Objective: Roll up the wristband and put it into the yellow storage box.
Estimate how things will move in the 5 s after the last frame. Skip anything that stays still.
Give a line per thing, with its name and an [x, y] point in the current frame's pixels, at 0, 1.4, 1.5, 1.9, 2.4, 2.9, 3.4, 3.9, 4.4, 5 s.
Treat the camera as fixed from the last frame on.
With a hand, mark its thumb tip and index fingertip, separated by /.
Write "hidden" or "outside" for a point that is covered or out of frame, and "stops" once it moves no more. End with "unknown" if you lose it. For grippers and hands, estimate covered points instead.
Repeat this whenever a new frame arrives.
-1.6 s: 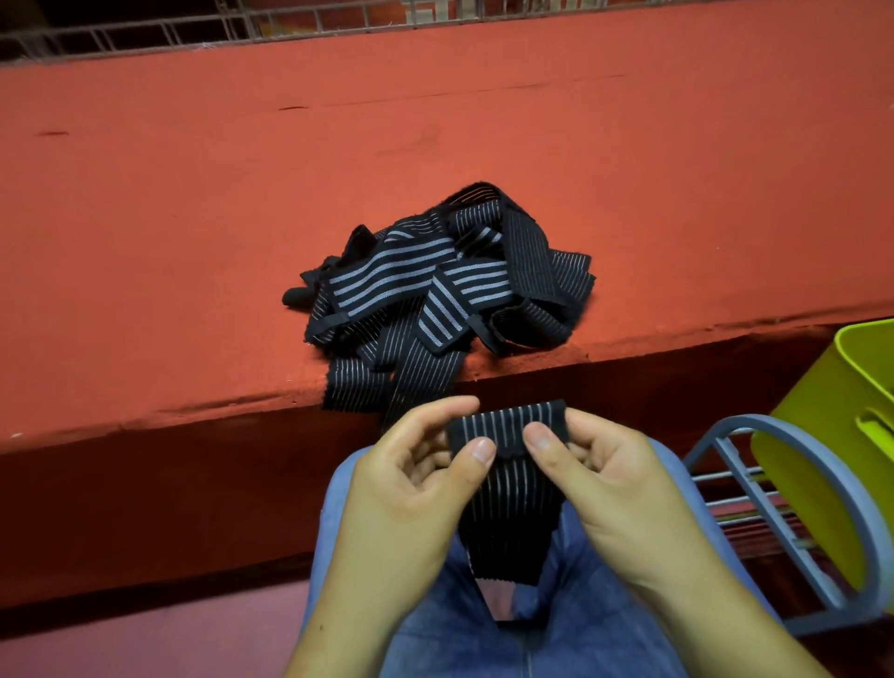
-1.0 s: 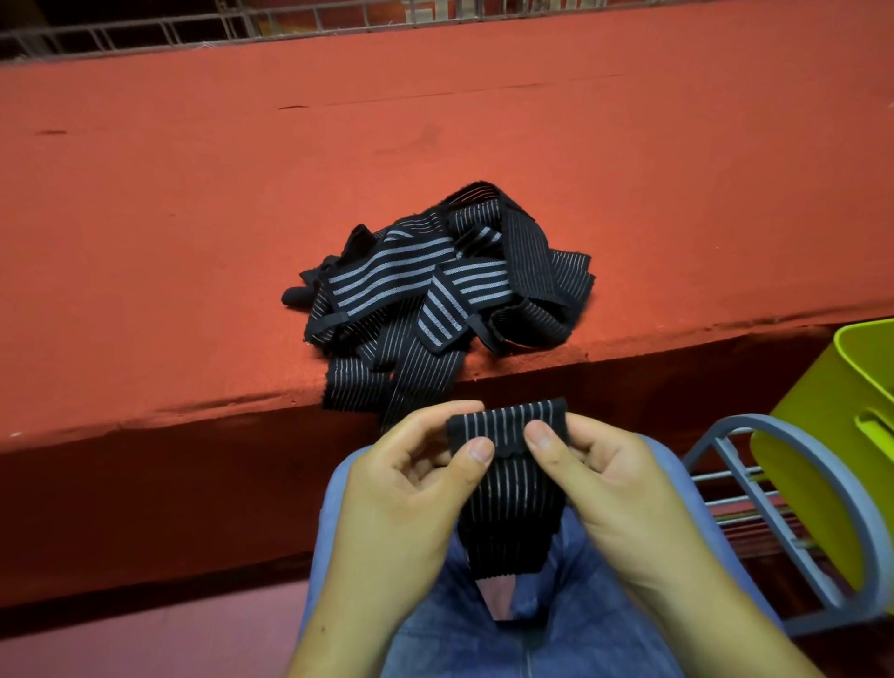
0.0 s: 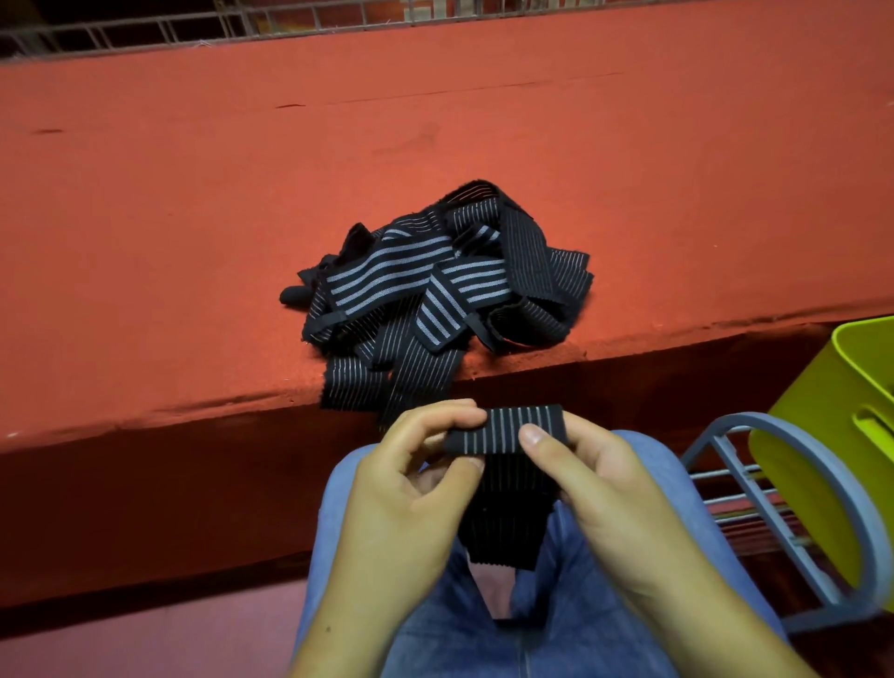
black pinstriped wristband: [506, 461] [506, 469] [501, 466] [503, 469] [514, 461] [510, 471] [507, 455] [481, 457] [498, 472] [488, 461]
left hand: [466, 464]/[485, 424] [480, 444]/[483, 420] [476, 443]/[476, 414] [468, 453]/[477, 422] [491, 469]/[487, 404] [487, 461]/[483, 419] [487, 440]/[485, 403] [459, 443]/[459, 404] [465, 463]/[479, 428] [478, 440]/[462, 391]
right hand: [523, 429]/[496, 427] [510, 448]/[488, 441] [511, 451]/[489, 456] [525, 443]/[498, 451] [527, 430]/[503, 428] [522, 448]/[504, 443] [518, 423]/[500, 426] [491, 426]/[472, 439] [524, 422]/[474, 447] [491, 427]/[468, 428]

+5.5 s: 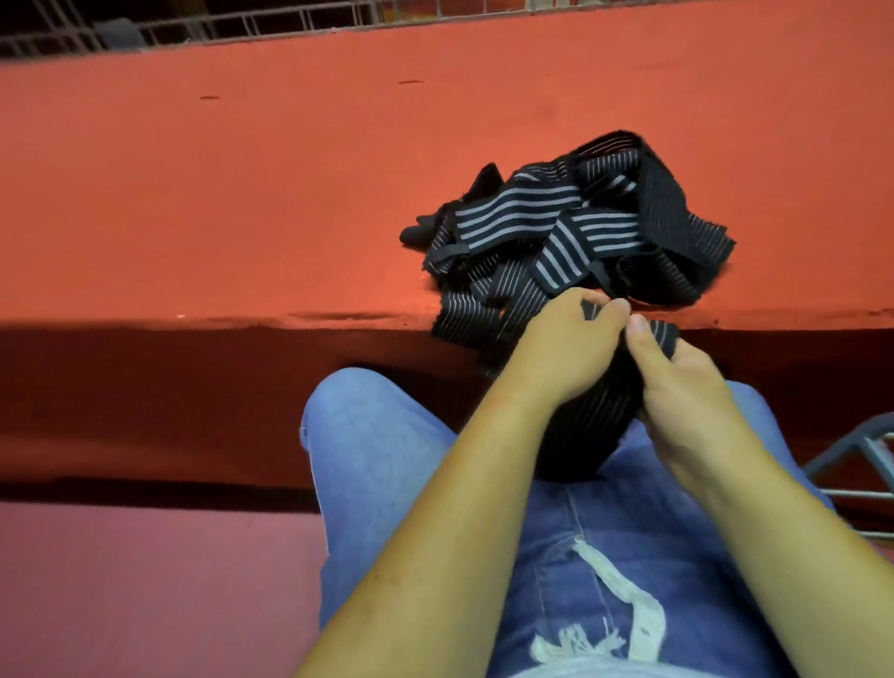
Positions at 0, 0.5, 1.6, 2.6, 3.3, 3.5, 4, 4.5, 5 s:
black pinstriped wristband: [619, 361] [623, 340] [576, 427] [556, 439] [570, 425] [577, 436] [579, 428] [584, 434] [585, 426]
left hand: [625, 299]/[617, 304] [624, 302]/[620, 300] [544, 421]/[553, 371] [529, 439]/[534, 392] [537, 426]/[548, 376] [538, 433]/[564, 385] [566, 444]/[542, 371] [560, 443]/[550, 377] [554, 432]/[557, 370]
right hand: [629, 317]/[601, 327] [639, 300]/[604, 303] [606, 385]/[542, 422] [570, 432]/[541, 414] [627, 386]/[540, 426] [645, 373]/[541, 418] [605, 411]/[562, 398] [597, 397]/[564, 400] [607, 399]/[565, 397]

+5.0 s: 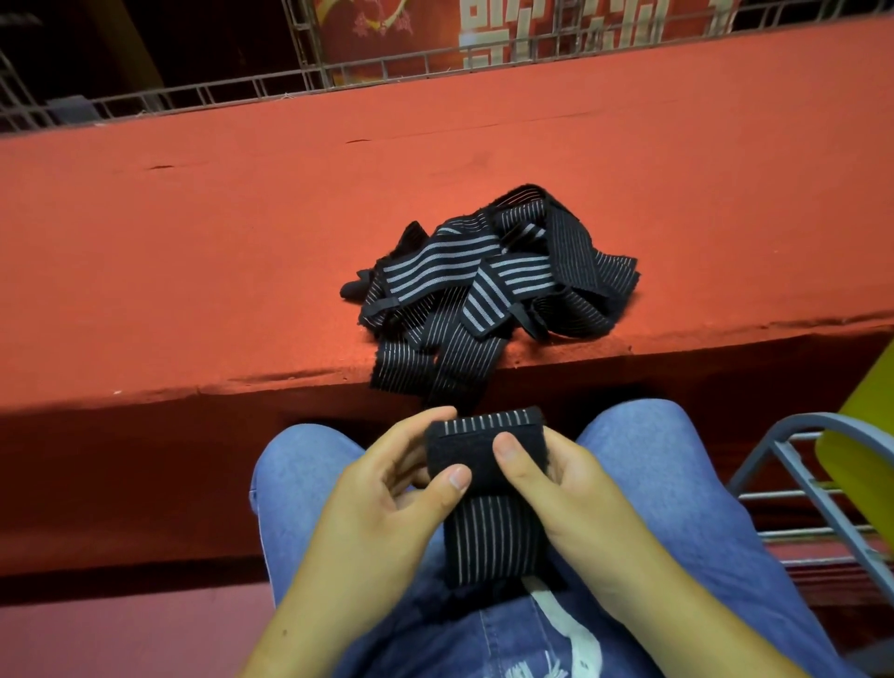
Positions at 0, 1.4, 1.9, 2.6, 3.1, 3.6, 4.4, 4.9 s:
black pinstriped wristband: [486, 468] [482, 465] [482, 460] [479, 472] [489, 465] [616, 426] outside outside
left hand: [460, 477]/[458, 417] [472, 475]/[454, 413] [458, 493]/[468, 436] [472, 457]/[466, 425] [475, 462]/[471, 419] [626, 433]/[601, 369] outside outside
right hand: [498, 442]/[470, 442] [496, 456]/[475, 443] [528, 417]/[469, 449] [483, 487]/[474, 445] [492, 460]/[482, 436] [606, 450]/[597, 420] outside outside

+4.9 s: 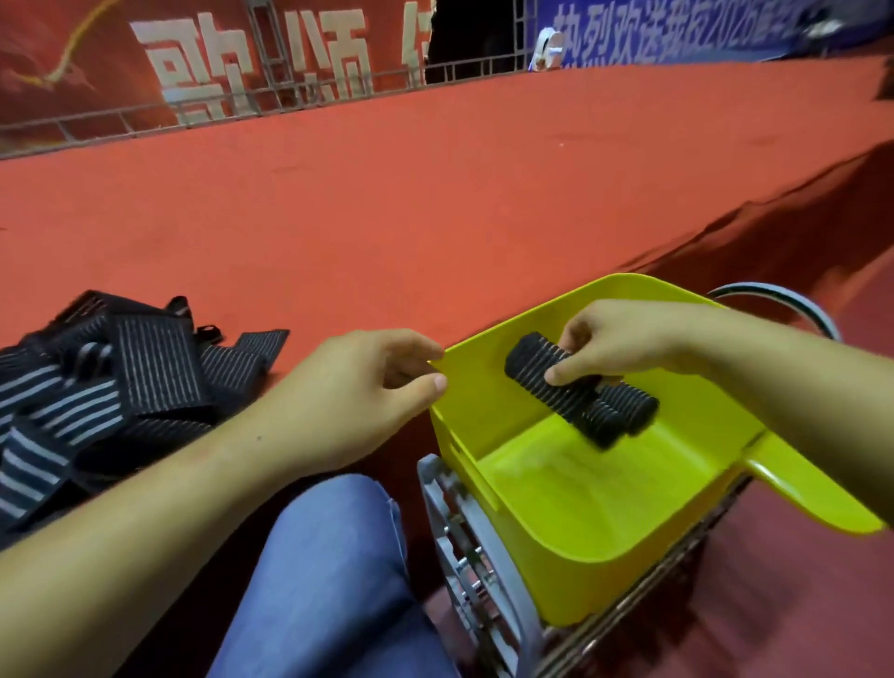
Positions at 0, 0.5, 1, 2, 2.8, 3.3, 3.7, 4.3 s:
black pinstriped wristband: [559, 384] [564, 411] [565, 425] [542, 435] hidden hidden hidden hidden
black pinstriped wristband with thumb loop: [156, 366] [156, 366] [156, 366] [156, 366] [156, 366] [185, 368] [162, 385] [181, 375]
left hand: [447, 376]/[451, 351] [451, 408]/[453, 392] [450, 415]/[451, 401] [392, 457]/[411, 417] [10, 571]/[31, 534] outside/[7, 577] [100, 518]/[55, 432] [54, 497]/[75, 492]
right hand: [543, 379]/[571, 379] [549, 412]/[577, 394] [549, 437]/[576, 402] [473, 368]/[495, 388] [138, 454]/[162, 402] [205, 413]/[191, 408] [167, 437]/[145, 422] [173, 417]/[158, 399]

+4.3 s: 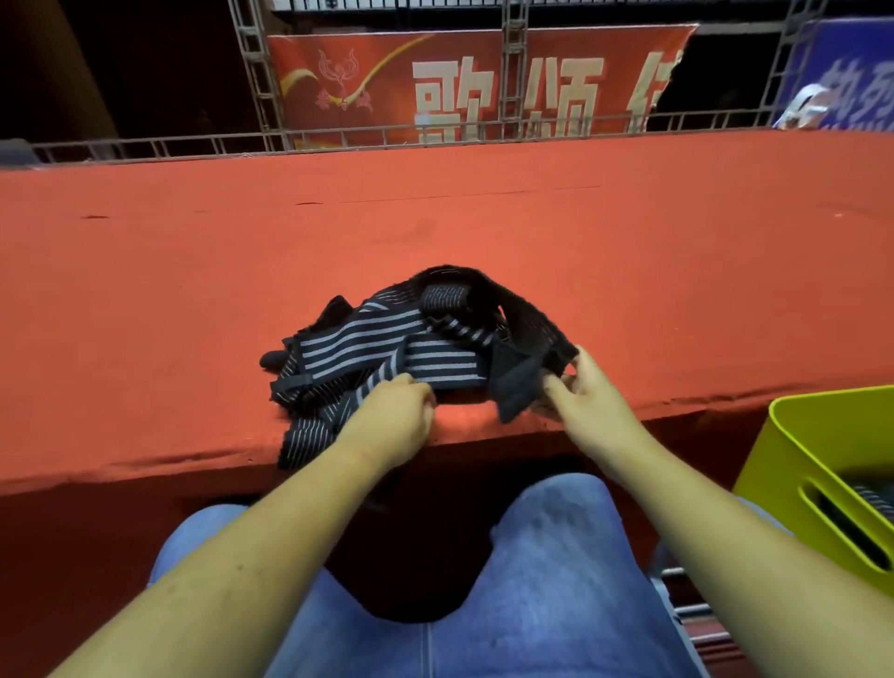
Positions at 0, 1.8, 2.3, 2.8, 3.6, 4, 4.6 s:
black pinstriped wristband with thumb loop: [531, 343] hidden hidden [475, 466] [336, 568] [339, 595] [414, 557]

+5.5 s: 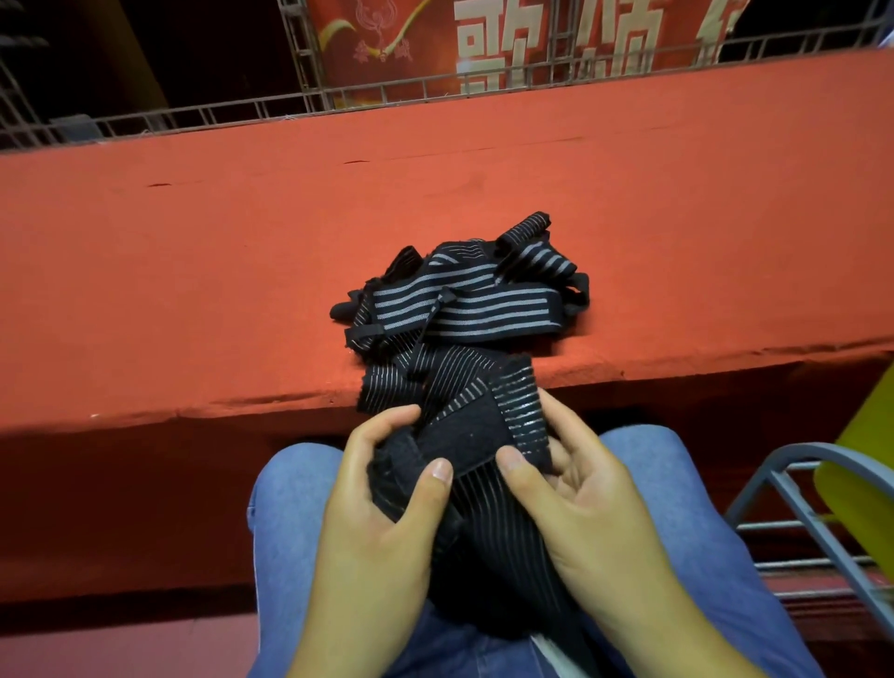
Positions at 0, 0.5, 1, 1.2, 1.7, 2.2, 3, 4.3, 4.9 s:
black pinstriped wristband with thumb loop: [478, 468] [484, 482] [485, 477] [489, 473] [425, 473] [418, 475] [441, 465] [480, 441] [495, 455]
left hand: [446, 470]/[429, 416] [457, 480]/[445, 423] [432, 480]/[417, 422] [436, 477]/[424, 420] [340, 407]/[307, 367] [321, 408]/[319, 390] [435, 410]/[438, 396] [432, 375]/[448, 360] [457, 385]/[504, 379]
right hand: [499, 457]/[500, 397] [547, 420]/[509, 399] [644, 385]/[594, 380] [625, 374]/[553, 381] [469, 494]/[438, 545] [563, 395]/[565, 336] [493, 443]/[453, 410] [520, 413]/[506, 409] [556, 379]/[532, 385]

